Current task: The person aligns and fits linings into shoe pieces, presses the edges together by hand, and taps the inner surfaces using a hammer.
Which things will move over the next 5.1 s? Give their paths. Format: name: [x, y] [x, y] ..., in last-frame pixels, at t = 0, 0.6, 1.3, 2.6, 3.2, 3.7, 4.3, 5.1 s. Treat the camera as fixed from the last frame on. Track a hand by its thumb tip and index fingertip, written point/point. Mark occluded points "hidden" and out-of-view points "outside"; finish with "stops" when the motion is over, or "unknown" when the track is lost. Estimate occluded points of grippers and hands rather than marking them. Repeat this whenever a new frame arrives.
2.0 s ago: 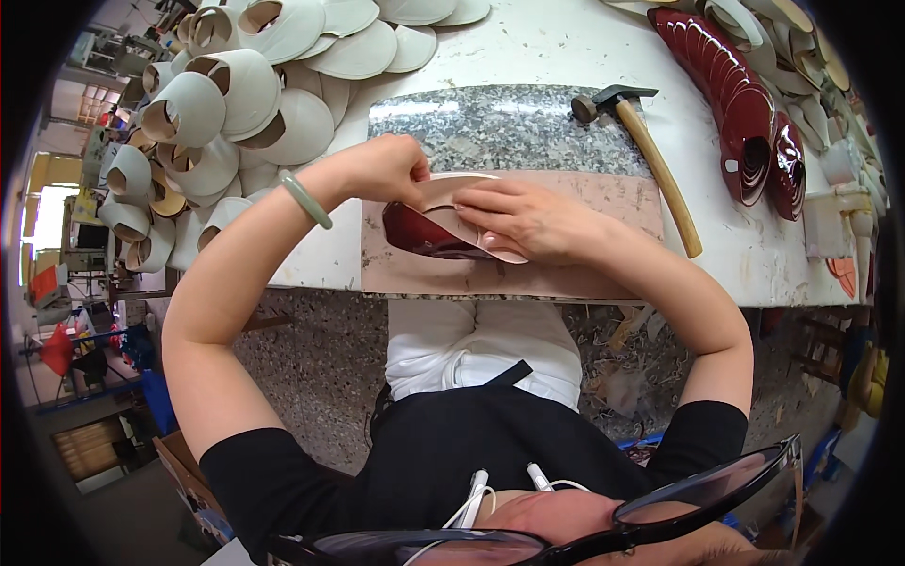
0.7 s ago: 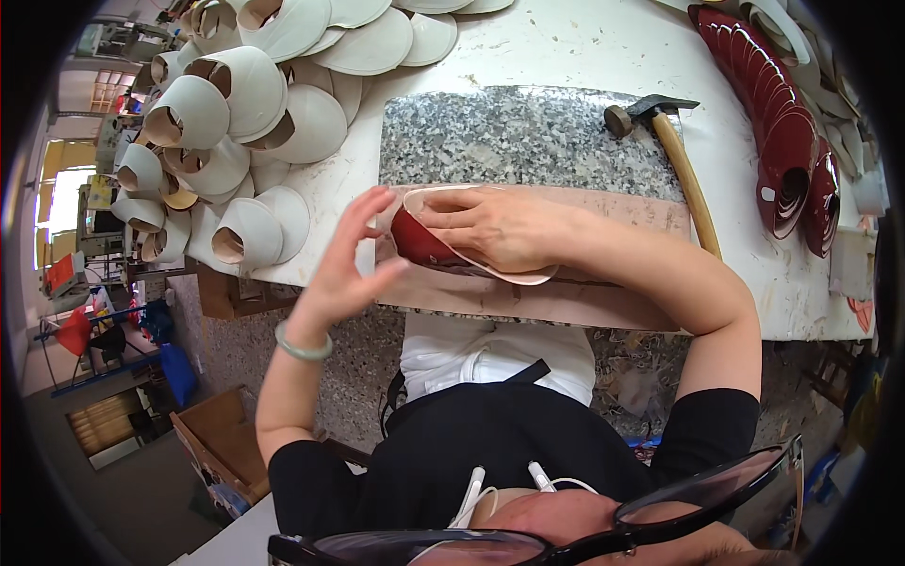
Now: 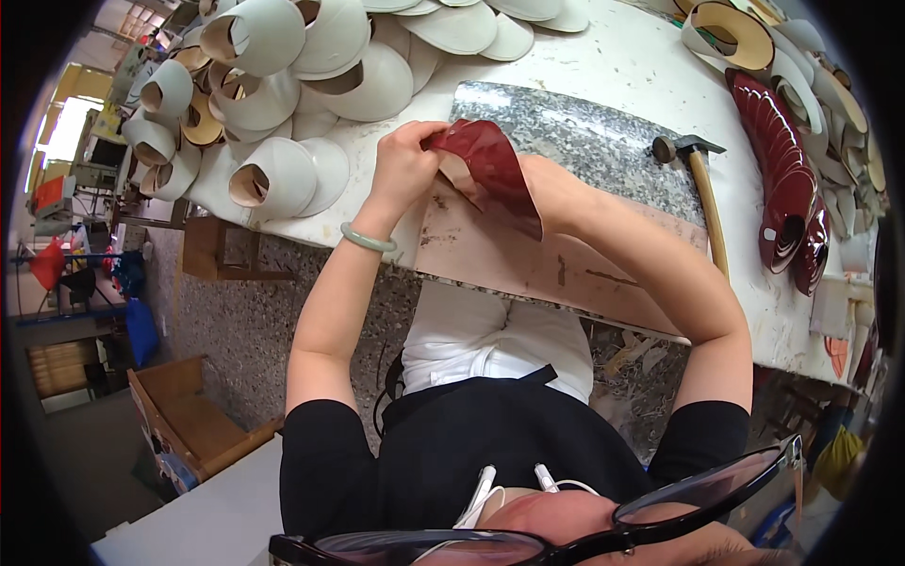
red patent shoe upper with beige lining: [488, 170] [478, 223] [501, 162] [594, 227] [618, 212] [582, 221] [604, 206] [607, 226]
hammer with wooden handle: [701, 184] [701, 184] [701, 184] [701, 184] [701, 184] [701, 184] [728, 220] [671, 266]
left hand: [436, 145]/[448, 125] [461, 164]/[471, 145] [464, 176]/[499, 154] [536, 228]/[541, 182] [569, 164]/[564, 146] [570, 170]/[565, 159] [589, 166]/[588, 158] [597, 183]/[603, 169]
right hand: [493, 214]/[480, 197] [478, 155]/[485, 144] [570, 149]/[563, 137] [536, 299]/[544, 224] [566, 278]/[567, 231] [604, 258]/[609, 203] [703, 209]/[720, 175] [656, 277]/[660, 234]

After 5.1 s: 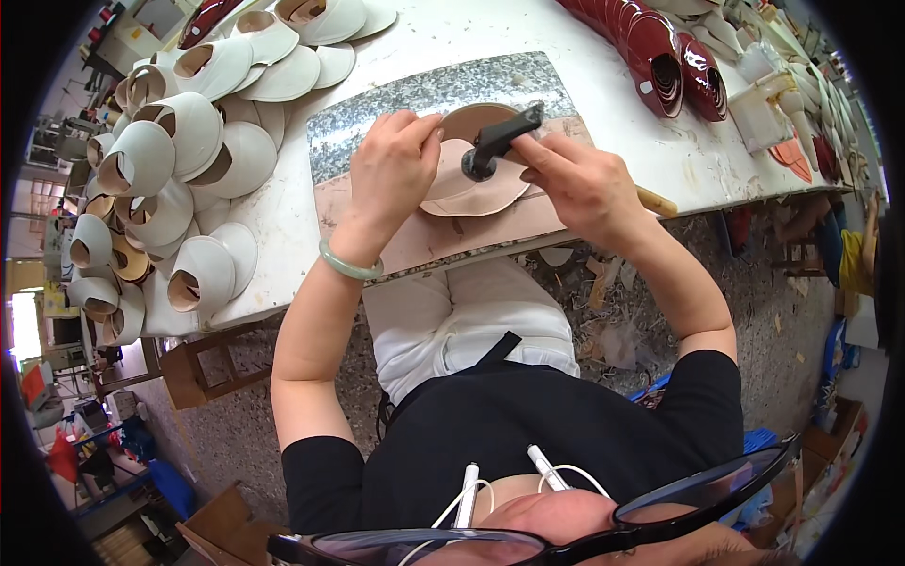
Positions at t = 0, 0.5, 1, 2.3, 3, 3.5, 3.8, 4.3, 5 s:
red patent shoe upper with beige lining: [470, 163] [436, 153] [337, 204] [327, 250] [662, 93] [695, 74] hidden hidden hidden
hammer with wooden handle: [544, 160] [491, 173] [442, 196] [414, 225] [515, 111] stops
red shoe upper with white backing and beige lining: [202, 275] [202, 275] [202, 275] [202, 275] [202, 275] [202, 275] [202, 275] [242, 275] [516, 151]
white inside-out shoe upper: [240, 249] [240, 249] [240, 249] [240, 249] [240, 249] [240, 249] [240, 249] [304, 257] [242, 248]
left hand: [438, 133]/[439, 119] [390, 181]/[388, 166] [366, 246]/[350, 219] [319, 276]/[311, 275] [370, 180]/[359, 149] [222, 276]/[204, 269] [176, 299]/[163, 312] [190, 289]/[176, 280] [230, 224]/[204, 222]
right hand: [535, 176]/[506, 136] [481, 193]/[449, 163] [441, 206]/[386, 187] [411, 240]/[362, 222] [667, 147]/[676, 121] [700, 84]/[718, 70] [524, 153]/[503, 118] [246, 235]/[248, 216] [449, 199]/[434, 189]

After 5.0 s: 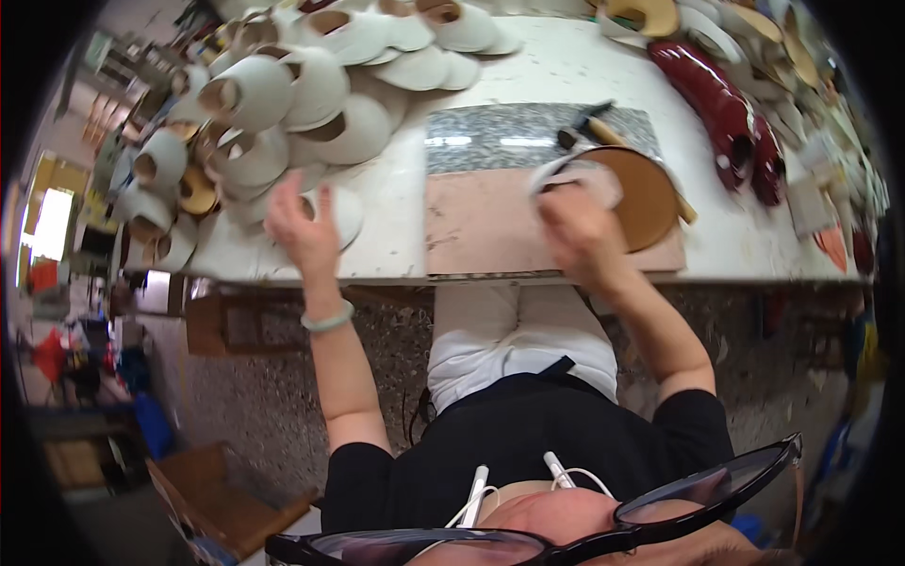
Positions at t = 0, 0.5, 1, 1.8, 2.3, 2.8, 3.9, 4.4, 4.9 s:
red shoe upper with white backing and beige lining: [611, 195] [576, 233] [559, 196] [568, 167] [554, 183] [551, 191] [537, 181] [531, 218] [527, 237]
left hand: [329, 188]/[300, 178] [525, 222]/[527, 204] [526, 143]/[537, 155] [555, 185]/[572, 172] [487, 173]/[527, 166] [547, 257]/[531, 217] [513, 228]/[508, 221] [553, 231]/[537, 226] [524, 264]/[520, 243]
right hand: [553, 222]/[545, 209] [537, 228]/[533, 205] [582, 225]/[560, 207] [639, 146]/[612, 129] [587, 199]/[575, 169] [586, 223]/[580, 211] [553, 224]/[557, 199] [573, 236]/[579, 223] [600, 250]/[590, 243]

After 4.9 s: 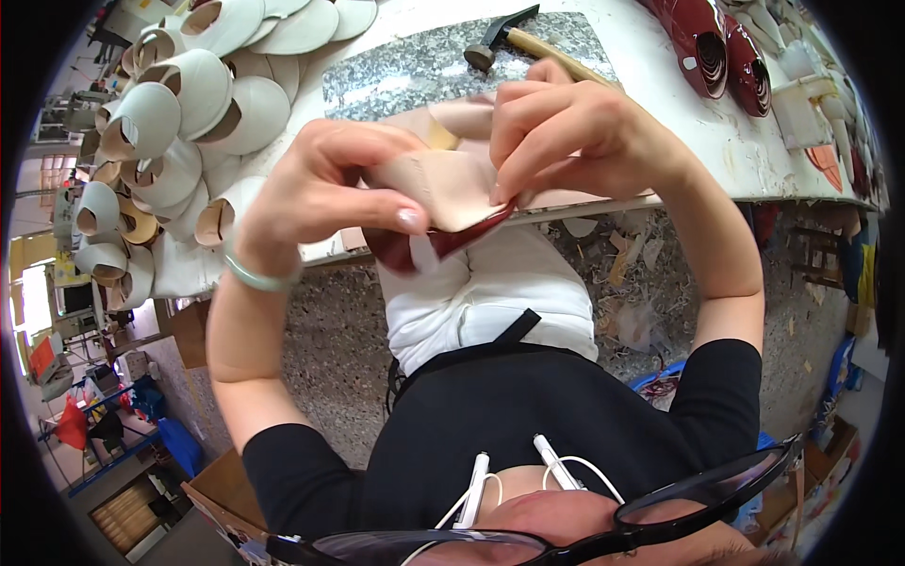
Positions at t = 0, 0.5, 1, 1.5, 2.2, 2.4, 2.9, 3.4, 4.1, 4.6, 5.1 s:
red shoe upper with white backing and beige lining: [441, 184] [458, 109] [429, 98] [402, 118] [384, 144] [383, 144] [352, 147] [459, 141] [469, 156] [471, 168] [480, 174]
left hand: [412, 232]/[410, 203] [437, 161]/[440, 154] [429, 166]/[426, 156] [407, 163]/[399, 163] [383, 176]/[368, 174] [377, 178]/[364, 175] [282, 68]/[298, 59] [451, 164]/[431, 152] [401, 170]/[393, 173] [426, 168]/[440, 140] [470, 157]/[448, 155]
right hand: [522, 191]/[503, 185] [517, 187]/[518, 182] [492, 190]/[497, 190] [467, 182]/[460, 169] [433, 189]/[430, 181] [432, 190]/[431, 185] [409, 167]/[399, 164] [468, 137]/[470, 125] [543, 138]/[548, 138] [506, 136]/[513, 137] [499, 174]/[528, 159]

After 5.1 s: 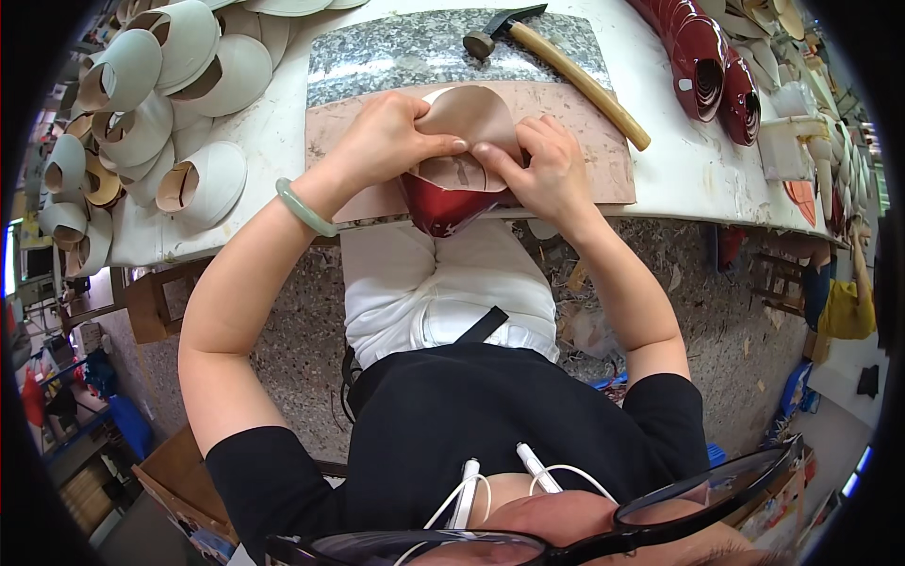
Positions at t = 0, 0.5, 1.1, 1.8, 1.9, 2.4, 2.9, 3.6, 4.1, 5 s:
red shoe upper with white backing and beige lining: [458, 163] [458, 159] [445, 166] [408, 156] [410, 154] [397, 157] [407, 166] [396, 164] [378, 158] [366, 203]
left hand: [450, 145]/[428, 140] [461, 139]/[420, 136] [422, 141]/[398, 146] [375, 141]/[371, 126] [379, 141]/[375, 125] [371, 142]/[356, 144] [363, 140]/[346, 131] [362, 130]/[353, 121] [328, 163]/[327, 113] [315, 122]/[316, 92]
right hand: [478, 165]/[509, 153] [510, 126]/[524, 91] [483, 161]/[453, 144] [467, 183]/[439, 152] [466, 176]/[439, 143] [438, 162]/[417, 128] [418, 157]/[393, 130] [415, 173]/[375, 153] [395, 166]/[372, 159] [341, 94]/[342, 88]

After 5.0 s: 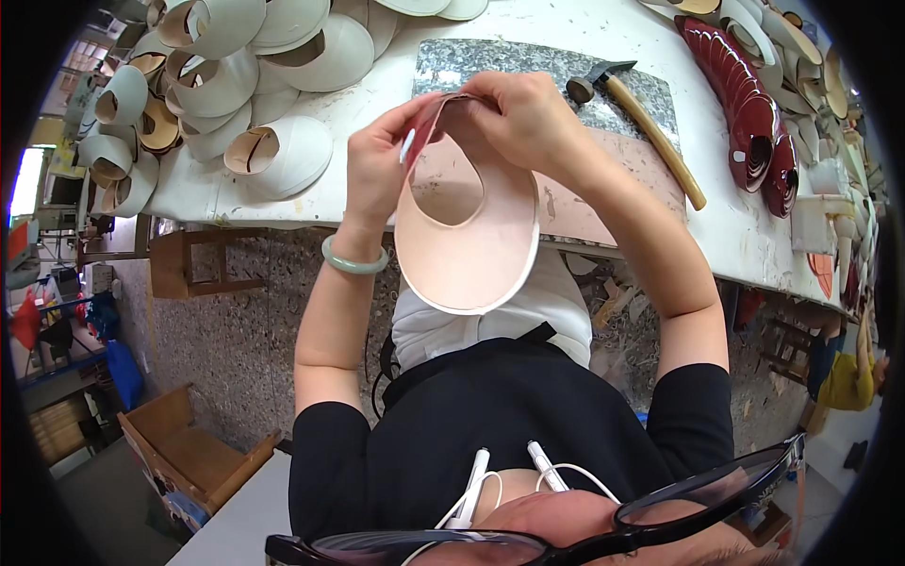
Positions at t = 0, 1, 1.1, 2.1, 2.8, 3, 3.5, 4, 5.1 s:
red shoe upper with white backing and beige lining: [464, 212] [497, 101] [495, 105] [519, 141] [517, 151] [530, 151] [529, 132] [530, 125] [480, 119]
left hand: [429, 124]/[434, 95] [475, 154]/[490, 142] [479, 168]/[496, 151] [523, 164]/[531, 166] [534, 176]/[542, 176] [527, 161]/[528, 167] [511, 121]/[517, 126] [499, 96]/[506, 101] [463, 167]/[471, 151]
right hand: [466, 105]/[463, 99] [524, 144]/[517, 122] [538, 151]/[524, 130] [578, 181]/[569, 166] [576, 184]/[563, 183] [581, 176]/[568, 175] [557, 177]/[534, 145] [544, 145]/[537, 121] [489, 182]/[488, 90]

